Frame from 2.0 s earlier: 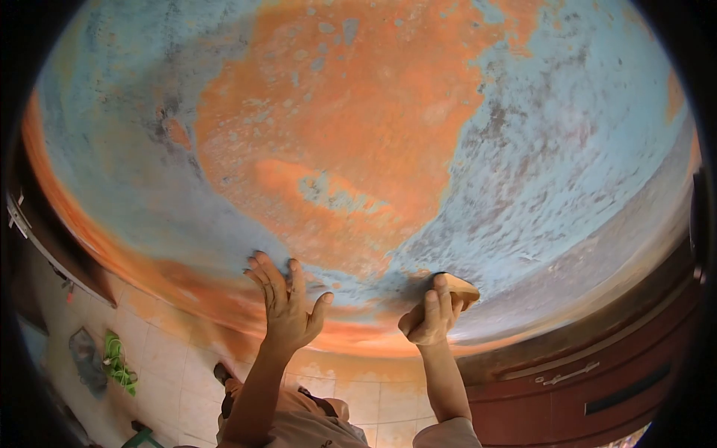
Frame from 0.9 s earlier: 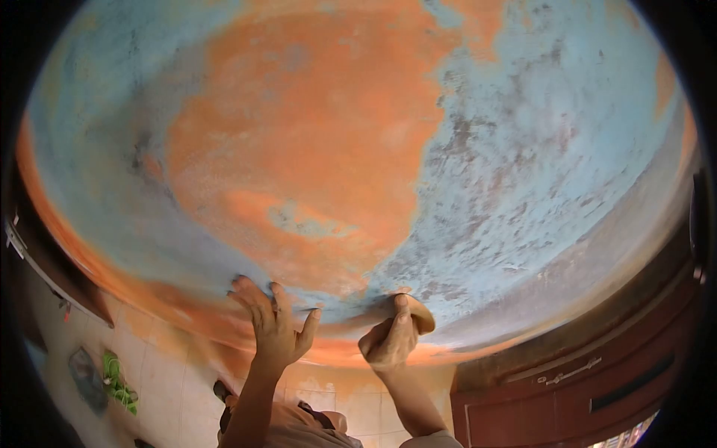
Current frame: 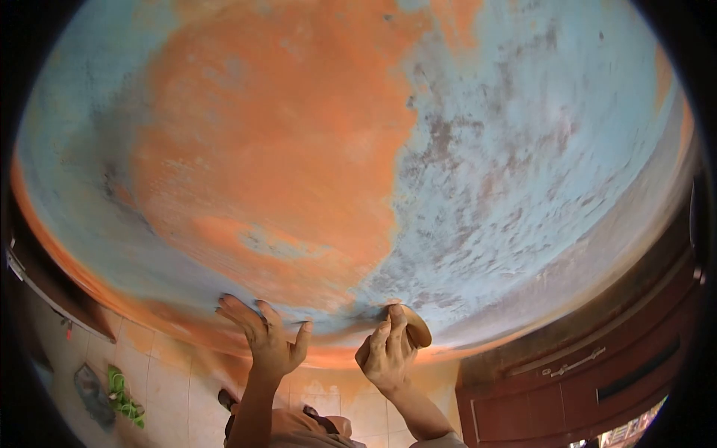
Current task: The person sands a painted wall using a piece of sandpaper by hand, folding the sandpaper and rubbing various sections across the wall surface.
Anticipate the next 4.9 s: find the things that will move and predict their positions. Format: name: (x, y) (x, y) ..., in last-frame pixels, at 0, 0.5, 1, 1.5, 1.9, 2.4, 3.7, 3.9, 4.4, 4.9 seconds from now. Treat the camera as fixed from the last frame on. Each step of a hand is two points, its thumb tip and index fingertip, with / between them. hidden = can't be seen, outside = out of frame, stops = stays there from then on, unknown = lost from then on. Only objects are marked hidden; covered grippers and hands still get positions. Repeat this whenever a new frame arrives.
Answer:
folded tan sandpaper: (412, 325) (417, 321) (411, 328) (414, 319) (426, 321) (422, 319) (421, 319) (425, 320) (414, 326) (400, 327)
right hand: (384, 331)/(386, 320) (387, 330)/(400, 313) (381, 337)/(392, 316) (383, 333)/(383, 309) (398, 334)/(391, 314) (397, 331)/(385, 310) (399, 332)/(385, 306) (407, 335)/(392, 309) (382, 339)/(385, 310) (361, 344)/(390, 314)

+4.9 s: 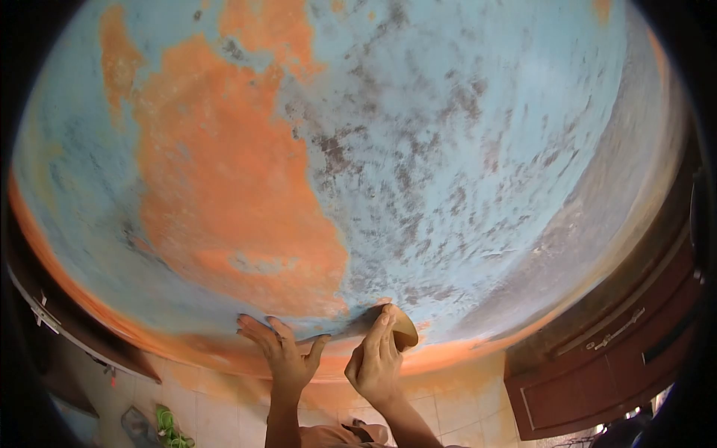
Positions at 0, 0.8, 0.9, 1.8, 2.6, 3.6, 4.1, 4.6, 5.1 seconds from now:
right hand: (367, 347)/(384, 314) (362, 341)/(387, 311) (362, 339)/(384, 310) (370, 342)/(398, 305) (377, 344)/(393, 307) (362, 341)/(399, 295) (356, 339)/(400, 290) (358, 340)/(401, 297) (352, 339)/(407, 299)

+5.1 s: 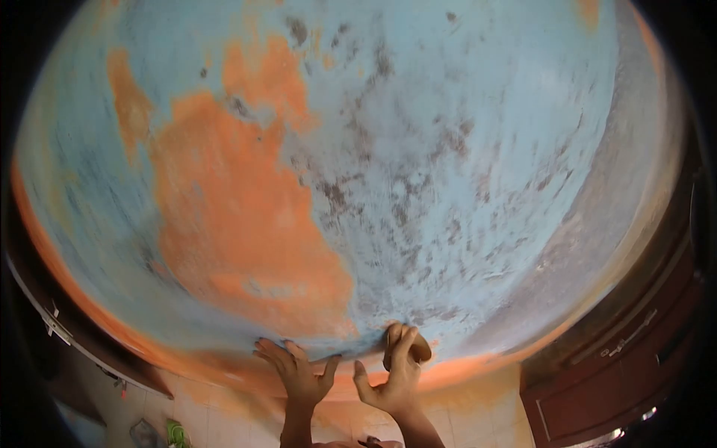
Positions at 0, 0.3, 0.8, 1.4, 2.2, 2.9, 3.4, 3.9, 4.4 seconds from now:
folded tan sandpaper: (409, 345) (409, 348) (409, 344) (408, 342) (410, 339) (418, 359) (440, 343) (388, 351) (377, 347)
right hand: (364, 360)/(415, 322) (365, 359)/(416, 322) (367, 356)/(414, 319) (365, 358)/(418, 325) (374, 362)/(408, 322) (378, 372)/(402, 346) (409, 353)/(430, 327) (394, 356)/(388, 346) (393, 357)/(395, 343)

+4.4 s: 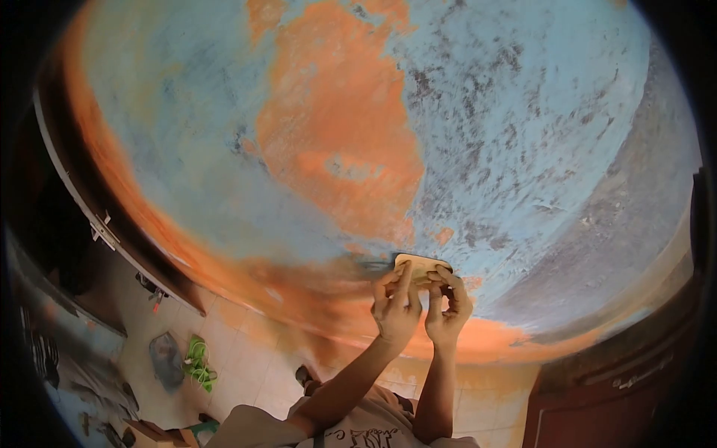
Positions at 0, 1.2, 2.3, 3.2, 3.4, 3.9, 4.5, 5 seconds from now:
folded tan sandpaper: (422, 270) (433, 273) (454, 278) (427, 274) (415, 268) (390, 280) (397, 287) (341, 270)
left hand: (406, 281)/(409, 267) (454, 289)/(446, 276) (473, 287)/(455, 271) (448, 274)/(414, 265) (438, 273)/(403, 262) (398, 280)/(369, 270) (379, 284)/(357, 272) (357, 277)/(337, 262)
right hand: (434, 285)/(439, 270) (525, 258)/(556, 244) (565, 264)/(585, 252) (564, 278)/(585, 262) (564, 278)/(584, 263) (563, 279)/(581, 264) (562, 277)/(582, 261) (561, 273)/(581, 260)

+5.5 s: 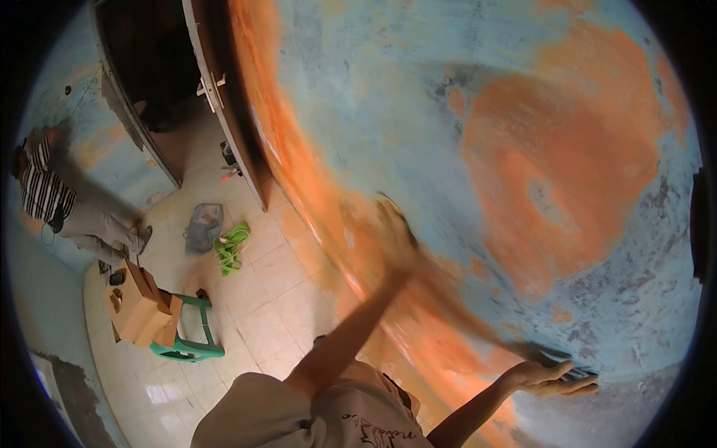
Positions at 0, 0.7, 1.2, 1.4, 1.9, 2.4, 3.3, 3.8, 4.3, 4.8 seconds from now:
folded tan sandpaper: (393, 218) (387, 232) (382, 221) (354, 191) (365, 205) (377, 217) (374, 228) (388, 252) (403, 261) (408, 247)
left hand: (407, 229)/(388, 204) (398, 243)/(380, 220) (388, 226)/(371, 206) (367, 197)/(352, 186) (378, 214)/(358, 196) (394, 233)/(379, 216) (389, 240)/(381, 233) (401, 259)/(386, 243) (410, 268)/(398, 250) (416, 264)/(409, 242)
right hand: (578, 366)/(598, 372) (543, 328)/(569, 352) (544, 326)/(570, 351) (543, 329)/(568, 355) (537, 326)/(567, 349) (535, 326)/(564, 347) (532, 330)/(562, 349) unknown

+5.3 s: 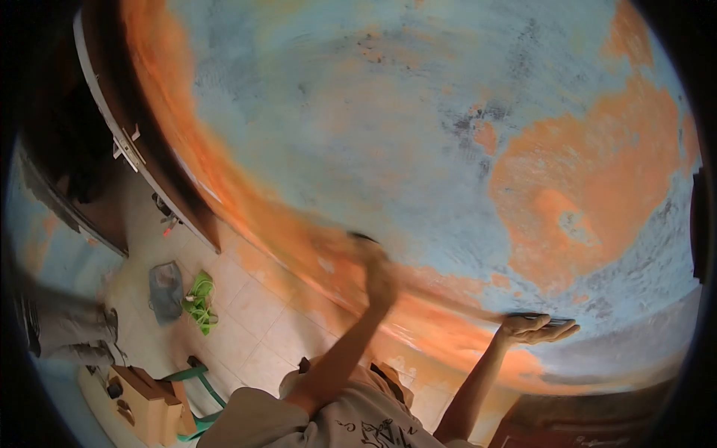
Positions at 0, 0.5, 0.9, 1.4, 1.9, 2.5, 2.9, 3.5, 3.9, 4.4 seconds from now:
folded tan sandpaper: (363, 245) (331, 231) (371, 251) (312, 210) (317, 210) (345, 228) (310, 201) (337, 216) (299, 204) (302, 190)
left hand: (387, 265)/(374, 246) (347, 245)/(341, 230) (383, 267)/(376, 246) (336, 222)/(320, 207) (338, 217)/(318, 204) (378, 248)/(367, 230) (362, 225)/(342, 203) (359, 231)/(338, 214) (333, 215)/(312, 203) (313, 189)/(300, 180)

